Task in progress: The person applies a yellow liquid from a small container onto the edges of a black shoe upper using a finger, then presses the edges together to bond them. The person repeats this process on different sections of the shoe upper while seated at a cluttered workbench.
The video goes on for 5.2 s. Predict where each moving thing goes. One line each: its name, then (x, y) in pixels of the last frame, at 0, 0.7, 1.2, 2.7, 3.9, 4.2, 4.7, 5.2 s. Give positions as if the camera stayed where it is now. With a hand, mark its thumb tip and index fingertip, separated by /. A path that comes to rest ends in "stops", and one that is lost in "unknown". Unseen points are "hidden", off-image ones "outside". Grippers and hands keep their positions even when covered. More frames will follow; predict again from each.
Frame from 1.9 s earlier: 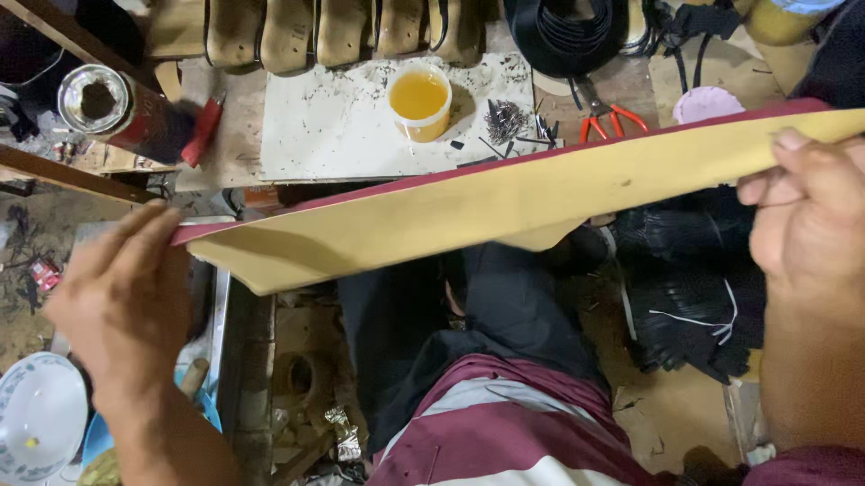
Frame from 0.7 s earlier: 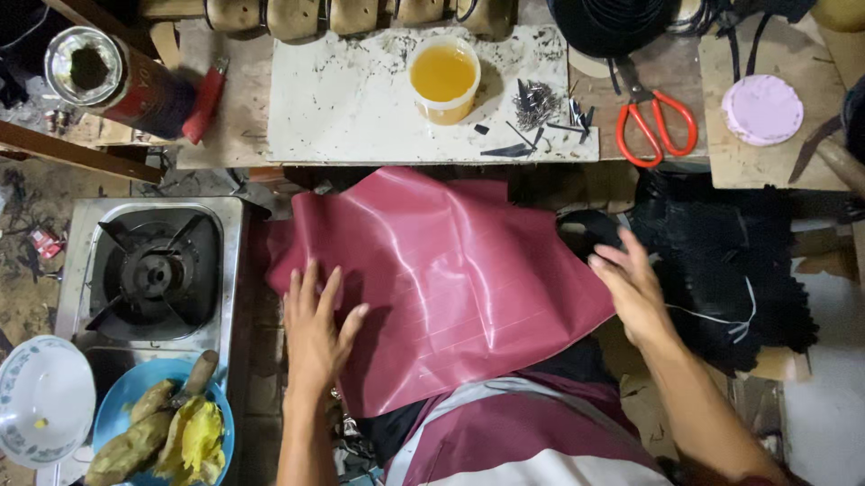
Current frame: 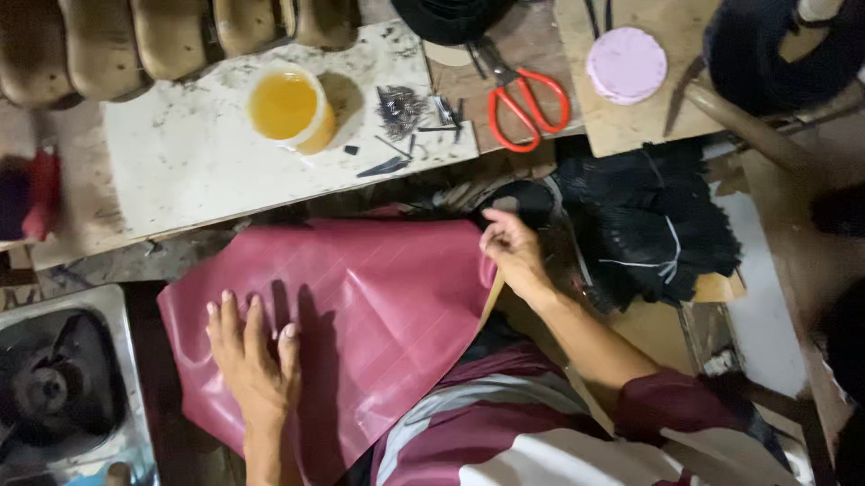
maroon leather sheet: (345, 331) (369, 319) (331, 285) stops
black shoe upper: (446, 16) (446, 16) (446, 16) outside (308, 372) (302, 356) (301, 377) (262, 355)
left hand: (289, 325)/(256, 300) (431, 316)/(416, 270) (498, 341)/(510, 323) (336, 287)/(344, 266) (336, 311)/(341, 306) (333, 308)/(325, 326) (346, 301)/(354, 287) (314, 282)/(304, 265)
right hand: (476, 238)/(477, 202) (550, 316)/(546, 304) (487, 237)/(493, 213) (463, 51)/(452, 24) (337, 284)/(323, 266) (353, 285)/(341, 266) (355, 256)/(345, 228) (292, 179)/(297, 145)

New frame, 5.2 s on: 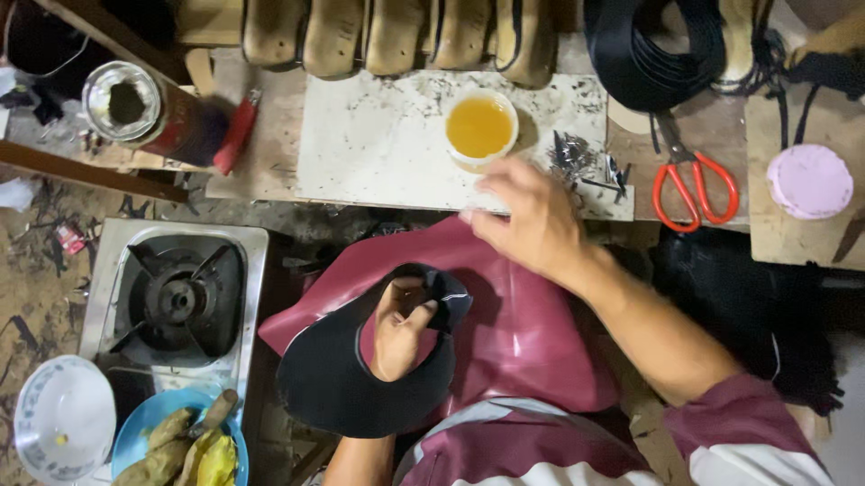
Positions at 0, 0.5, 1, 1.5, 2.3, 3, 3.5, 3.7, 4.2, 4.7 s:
black shoe upper: (365, 358) (360, 340) (359, 314) (373, 298) (382, 290) (382, 305) (389, 306) (410, 306) (401, 307) (416, 301)
left hand: (431, 306)/(426, 286) (410, 290)/(407, 263) (414, 281)/(417, 245) (426, 272)/(434, 238) (421, 277)/(434, 239) (409, 260)/(414, 243) (409, 246)/(418, 239) (432, 241)/(427, 215) (422, 254)/(427, 236) (407, 252)/(400, 218)
right hand: (469, 218)/(484, 189) (472, 181)/(481, 130) (491, 162)/(503, 141) (494, 256)/(447, 249) (504, 259)/(464, 256) (483, 178)/(484, 123) (480, 245)/(454, 231) (484, 254)/(441, 245) (489, 263)/(455, 256) (502, 264)/(478, 267)

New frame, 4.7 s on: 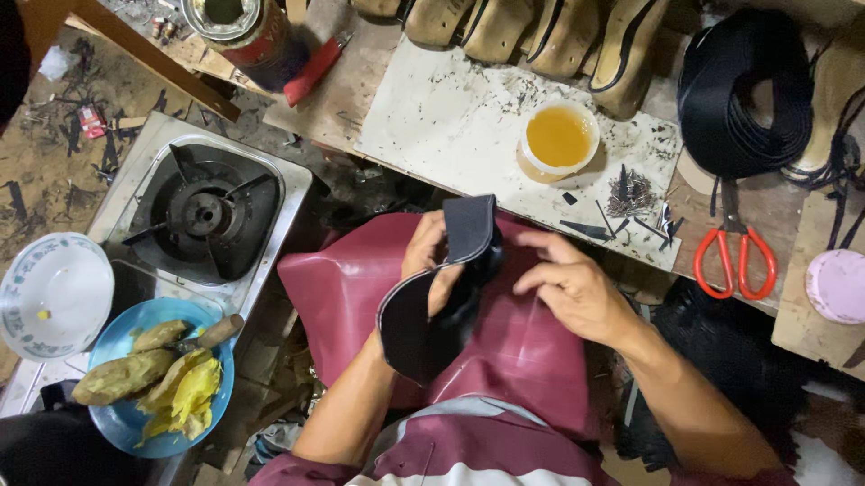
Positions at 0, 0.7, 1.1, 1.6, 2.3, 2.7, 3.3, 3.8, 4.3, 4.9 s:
black shoe upper: (435, 297) (470, 285) (509, 295) (414, 241) (402, 293) (453, 308) (423, 302) (457, 302) (465, 292) (419, 271)
left hand: (463, 252)/(468, 217) (486, 229)/(473, 203) (506, 226)/(513, 213) (505, 224)/(512, 224) (482, 229)/(489, 235) (499, 223)/(507, 221) (491, 231)/(511, 234) (493, 237)/(506, 237) (489, 225)/(499, 225) (468, 227)/(476, 237)
right hand: (542, 290)/(519, 286) (508, 238)/(533, 187) (528, 229)/(535, 181) (560, 180)/(587, 151) (561, 179)/(580, 157) (513, 254)/(533, 193) (538, 227)/(535, 186) (544, 246)/(517, 219) (544, 261)/(515, 256) (552, 185)/(573, 152)

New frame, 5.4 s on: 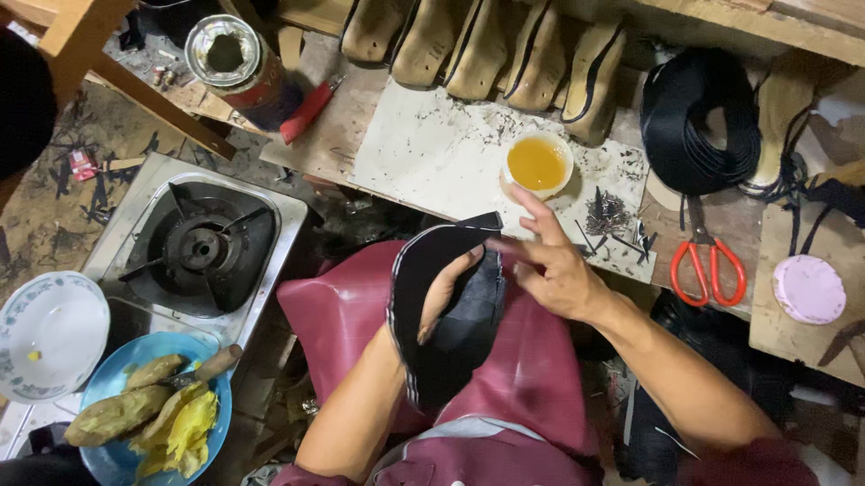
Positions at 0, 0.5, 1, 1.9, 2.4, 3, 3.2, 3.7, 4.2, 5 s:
black shoe upper: (443, 311) (461, 309) (472, 291) (438, 314) (448, 306) (436, 300) (439, 301) (440, 289) (419, 294) (416, 291)
left hand: (477, 249)/(490, 256) (472, 240)/(477, 228) (442, 225)/(439, 204) (454, 231)/(457, 218) (446, 228)/(459, 224) (451, 239)/(464, 240) (457, 246)/(469, 253) (451, 228)/(466, 238) (460, 265)/(441, 289) (464, 268)/(477, 276)
right hand: (519, 270)/(491, 249) (531, 288)/(502, 283) (531, 273)/(512, 277) (507, 281)/(490, 252) (494, 290)/(488, 244) (511, 258)/(502, 237) (509, 268)/(479, 252) (497, 282)/(490, 240) (528, 211)/(542, 173) (520, 287)/(497, 281)

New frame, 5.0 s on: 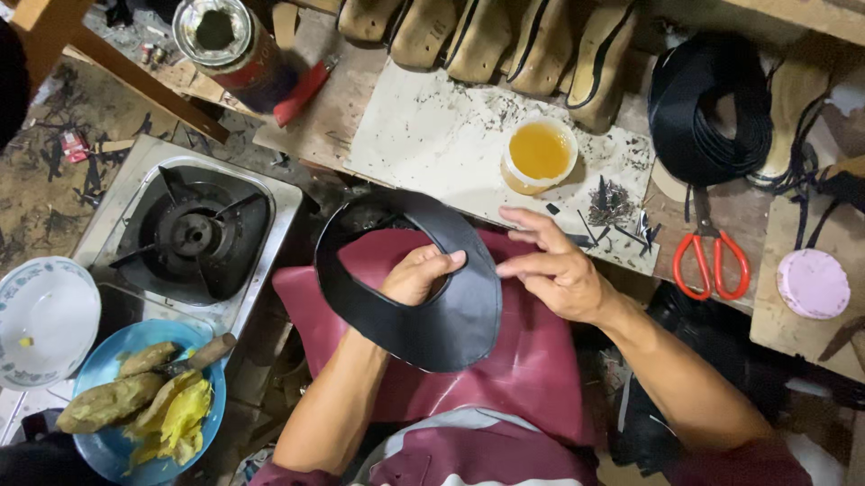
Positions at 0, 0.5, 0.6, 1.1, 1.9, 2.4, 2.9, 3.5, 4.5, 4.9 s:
black shoe upper: (412, 281) (396, 270) (396, 272) (402, 292) (398, 287) (397, 283) (423, 278) (443, 287) (452, 271) (425, 284)
left hand: (461, 257)/(475, 266) (441, 232)/(459, 241) (437, 227)/(457, 240) (459, 277)/(473, 273) (458, 273)/(474, 258) (452, 248)/(470, 247) (429, 240)/(433, 268) (456, 251)/(465, 239) (448, 232)/(456, 221) (460, 265)/(468, 276)
right hand: (519, 278)/(496, 271) (517, 276)/(496, 273) (512, 276)/(499, 258) (528, 203)/(543, 164) (522, 283)/(503, 279) (522, 281)/(503, 270) (541, 234)/(530, 216) (512, 255)/(507, 225) (496, 285)/(492, 246) (528, 201)/(547, 158)

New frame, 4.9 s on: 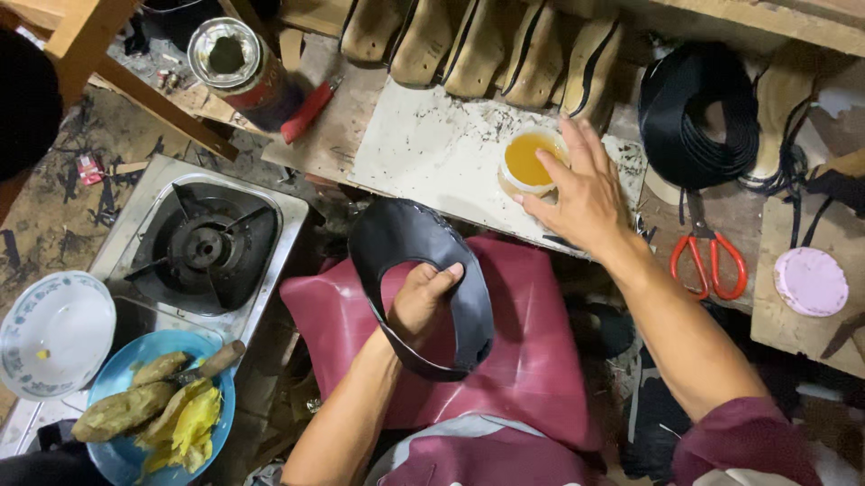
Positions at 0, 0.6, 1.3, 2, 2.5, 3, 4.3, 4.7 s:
black shoe upper: (426, 286) (433, 273) (422, 256) (436, 260) (555, 360) (638, 428) (620, 388) (620, 388)
left hand: (460, 267)/(468, 278) (465, 259)/(479, 284) (460, 236)/(470, 247) (450, 231)/(472, 248) (496, 339)/(497, 323) (489, 334)/(493, 315) (481, 326)/(484, 308) (480, 311)/(484, 291)
right hand: (524, 203)/(541, 162) (508, 275)/(486, 255) (501, 310)/(485, 297) (497, 365)/(532, 283) (597, 447)/(639, 406) (641, 423)/(667, 438) (644, 353)/(659, 334) (697, 212)/(726, 173)

